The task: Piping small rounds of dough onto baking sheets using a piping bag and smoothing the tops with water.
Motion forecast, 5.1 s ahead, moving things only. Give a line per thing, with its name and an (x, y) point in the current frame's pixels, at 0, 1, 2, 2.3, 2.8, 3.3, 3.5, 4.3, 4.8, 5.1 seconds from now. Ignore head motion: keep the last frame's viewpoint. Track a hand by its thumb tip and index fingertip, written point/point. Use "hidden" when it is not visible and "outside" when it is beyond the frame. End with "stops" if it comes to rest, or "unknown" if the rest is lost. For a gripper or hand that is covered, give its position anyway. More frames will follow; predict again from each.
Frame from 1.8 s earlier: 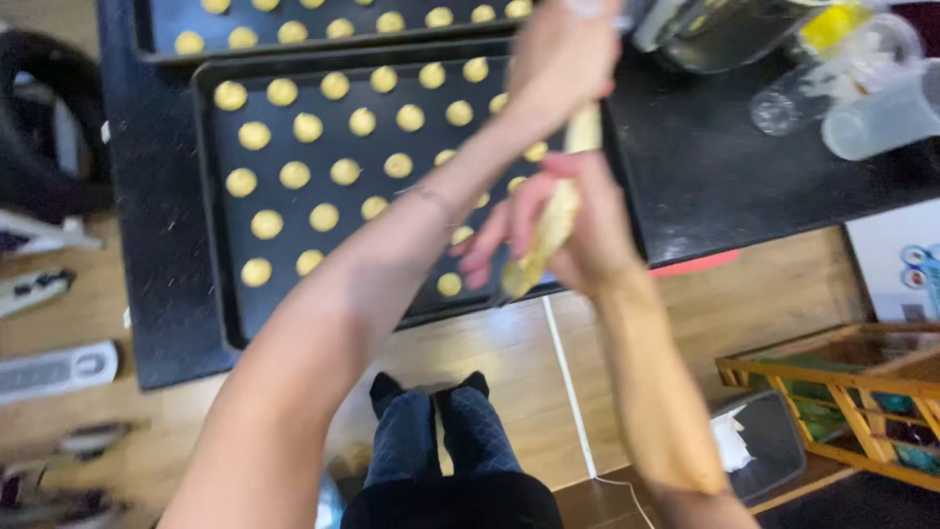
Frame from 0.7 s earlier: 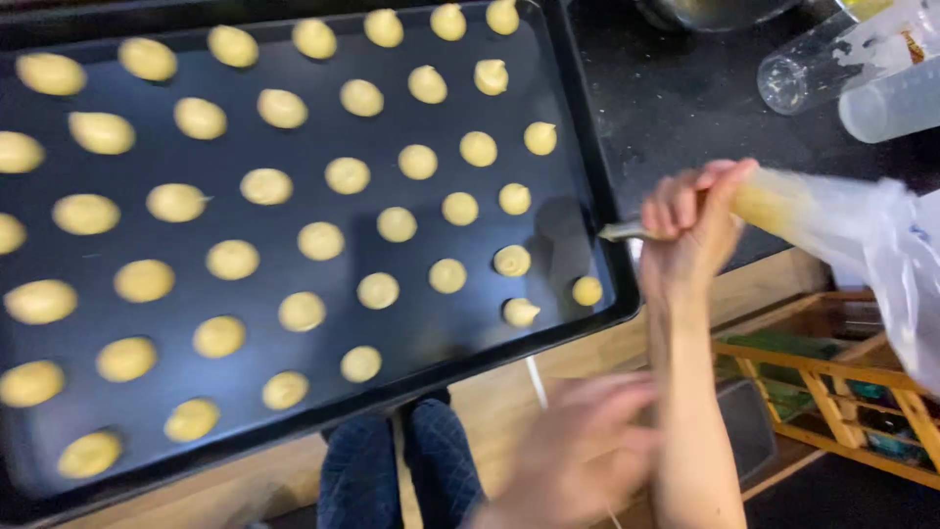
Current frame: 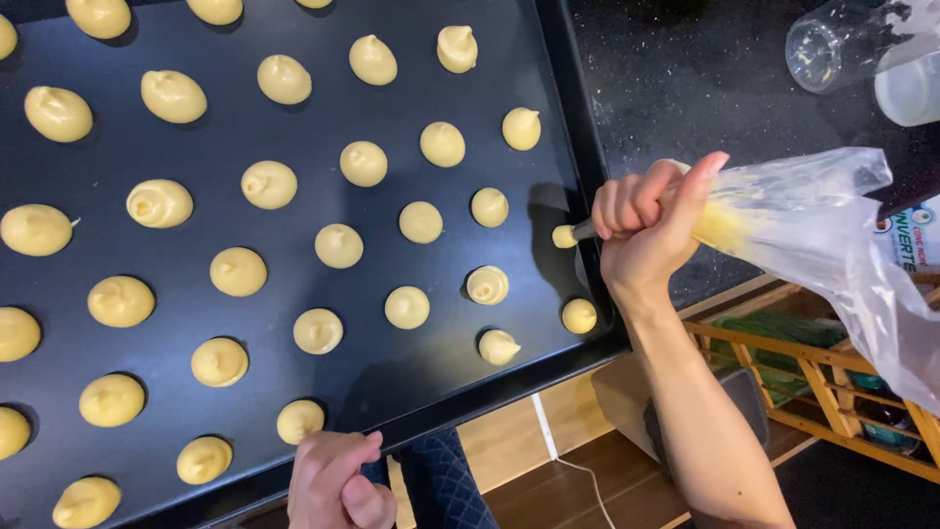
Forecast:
clear piping bag with yellow dough and metal tip: (734, 223) (733, 202) (713, 224) (717, 244) (723, 264) (703, 279) (857, 352) outside outside outside
left hand: (356, 468)/(362, 441) (342, 466)/(341, 449) (316, 461)/(335, 435) (317, 461)/(338, 434) (309, 454)/(335, 432) (325, 432)/(345, 420) (329, 450)/(349, 431) outside outside outside
right hand: (724, 165)/(658, 226) (734, 142)/(669, 200) (692, 158)/(648, 214) (692, 171)/(651, 224) (695, 189)/(655, 238) (675, 210)/(648, 249) (846, 268)/(764, 318) outside outside outside

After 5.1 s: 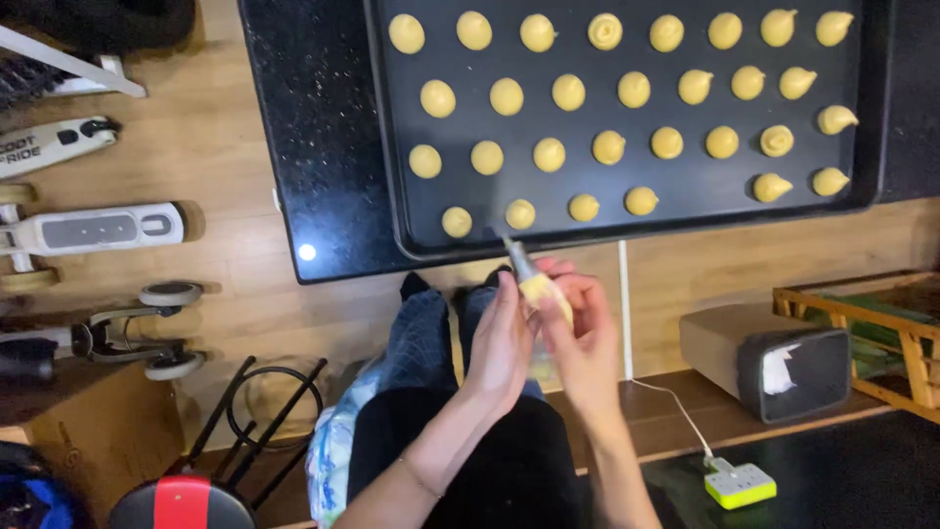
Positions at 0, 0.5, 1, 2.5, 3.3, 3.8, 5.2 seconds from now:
clear piping bag with yellow dough and metal tip: (548, 304) (653, 281) (664, 262) (671, 261) (794, 323) (846, 360) (817, 165)
left hand: (504, 277)/(562, 270) (613, 244)/(653, 243) (613, 241)/(651, 236) (572, 320)/(584, 307) (616, 319)/(622, 307) (871, 394)/(876, 334) (746, 171)/(754, 162)
right hand: (545, 301)/(551, 285) (638, 273)/(657, 258) (645, 252)/(656, 235) (652, 237)/(658, 229) (826, 258)/(800, 238) (851, 306)/(824, 294) (804, 144)/(789, 131)

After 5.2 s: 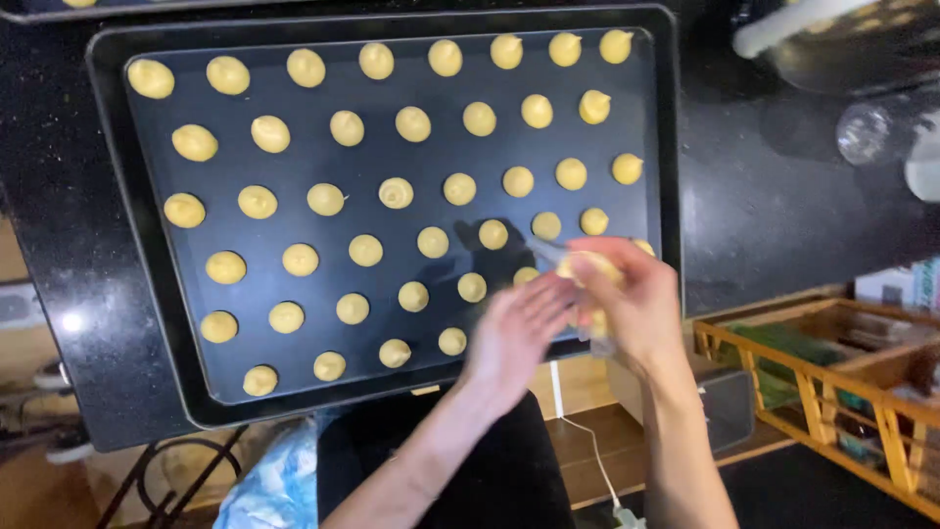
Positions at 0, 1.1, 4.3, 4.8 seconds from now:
clear piping bag with yellow dough and metal tip: (590, 287) (560, 239) (500, 21) (646, 153)
left hand: (531, 290)/(550, 272) (526, 245)/(551, 246) unknown
right hand: (577, 267)/(570, 250) (536, 238)/(535, 229) outside (713, 154)/(697, 142)

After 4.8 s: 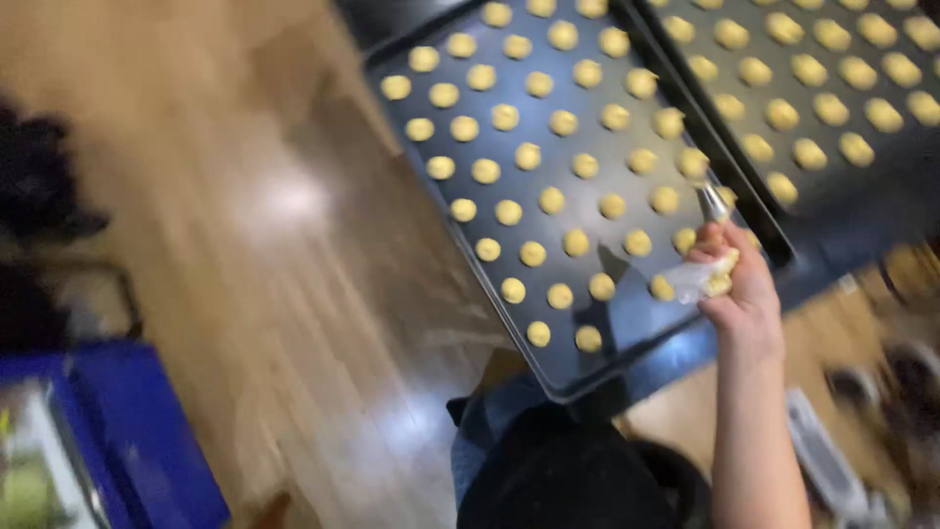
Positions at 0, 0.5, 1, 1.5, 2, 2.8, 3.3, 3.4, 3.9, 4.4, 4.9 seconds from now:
clear piping bag with yellow dough and metal tip: (711, 270) (742, 248) (821, 359) (777, 371) (744, 342) (609, 237) (712, 344) (718, 346) (638, 326) (636, 377) (611, 358)
right hand: (733, 215)/(723, 229) (780, 219)/(771, 226) (874, 342)/(863, 345) (825, 361)/(814, 359) (806, 329)/(789, 326) (638, 217)/(647, 212) (760, 331)/(748, 328) (766, 331)/(755, 329) (685, 317)/(673, 309) (689, 372)/(671, 362) (657, 340)/(642, 333)

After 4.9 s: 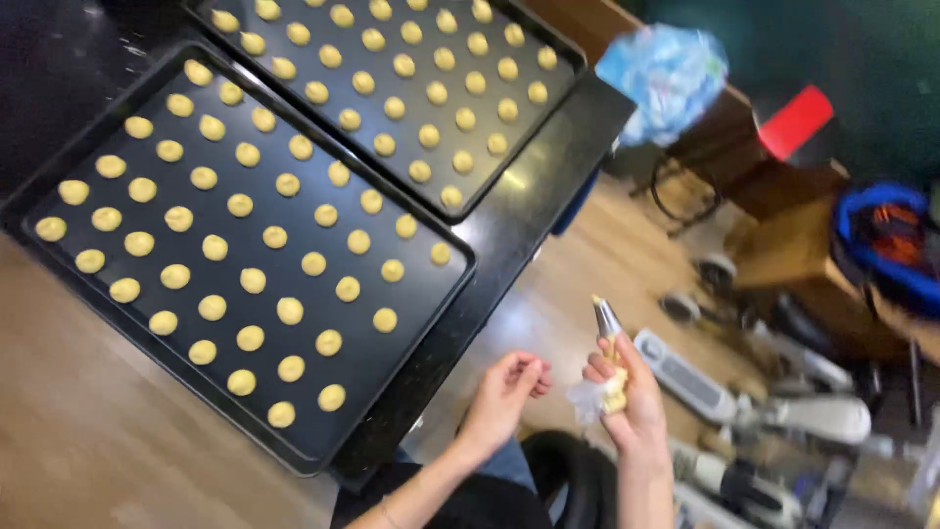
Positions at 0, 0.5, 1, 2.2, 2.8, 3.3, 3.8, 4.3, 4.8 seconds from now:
clear piping bag with yellow dough and metal tip: (608, 382) (510, 312) (448, 243) outside outside outside outside outside outside
left hand: (537, 364)/(543, 363) (440, 308)/(464, 300) (420, 222)/(429, 209) (399, 24)/(412, 24) outside/(443, 21) outside outside/(477, 12) (518, 107)/(510, 109) (521, 134)/(516, 131)
right hand: (622, 332)/(605, 335) (505, 270)/(497, 269) (452, 205)/(437, 202) outside/(417, 2) outside outside outside outside outside

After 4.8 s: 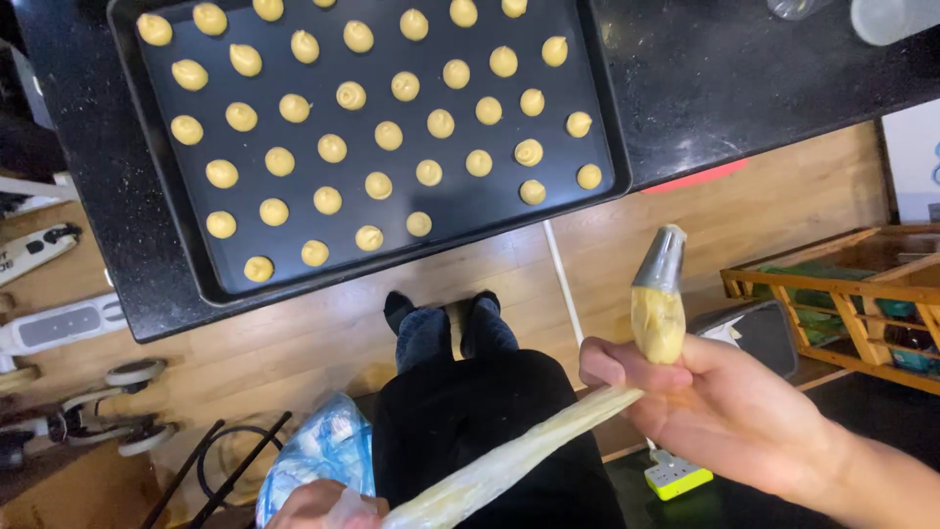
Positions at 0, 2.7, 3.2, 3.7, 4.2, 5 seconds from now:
clear piping bag with yellow dough and metal tip: (632, 389) (609, 371) (520, 258) (514, 236) (518, 238) (562, 264)
left hand: (354, 517)/(370, 513) (422, 510)/(416, 515) (472, 238)/(505, 225) (479, 220)/(506, 217) (489, 229)/(514, 223) (495, 227)/(521, 224)
right hand: (635, 348)/(683, 381) (614, 306)/(646, 334) (529, 249)/(524, 262) (507, 234)/(513, 227) (505, 224)/(509, 219) (507, 224)/(525, 197)

